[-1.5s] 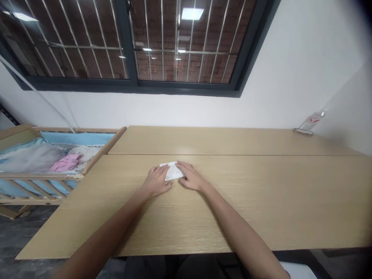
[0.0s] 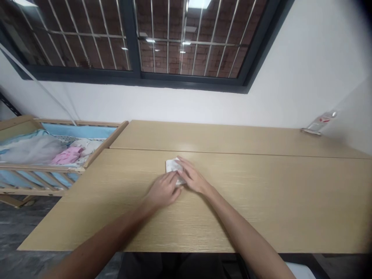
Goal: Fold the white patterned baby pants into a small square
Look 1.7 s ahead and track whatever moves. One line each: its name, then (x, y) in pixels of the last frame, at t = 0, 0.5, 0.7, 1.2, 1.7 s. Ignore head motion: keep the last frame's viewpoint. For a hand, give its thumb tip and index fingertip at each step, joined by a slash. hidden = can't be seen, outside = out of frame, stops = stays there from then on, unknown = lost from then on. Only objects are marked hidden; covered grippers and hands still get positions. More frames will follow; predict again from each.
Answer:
left hand: (180, 187)/(180, 177) (182, 196)/(186, 188) (185, 200)/(186, 188) (184, 194)/(186, 180) (169, 173)/(164, 175)
right hand: (179, 171)/(175, 160) (173, 181)/(164, 173) (173, 181)/(165, 174) (179, 165)/(176, 154) (184, 165)/(183, 157)

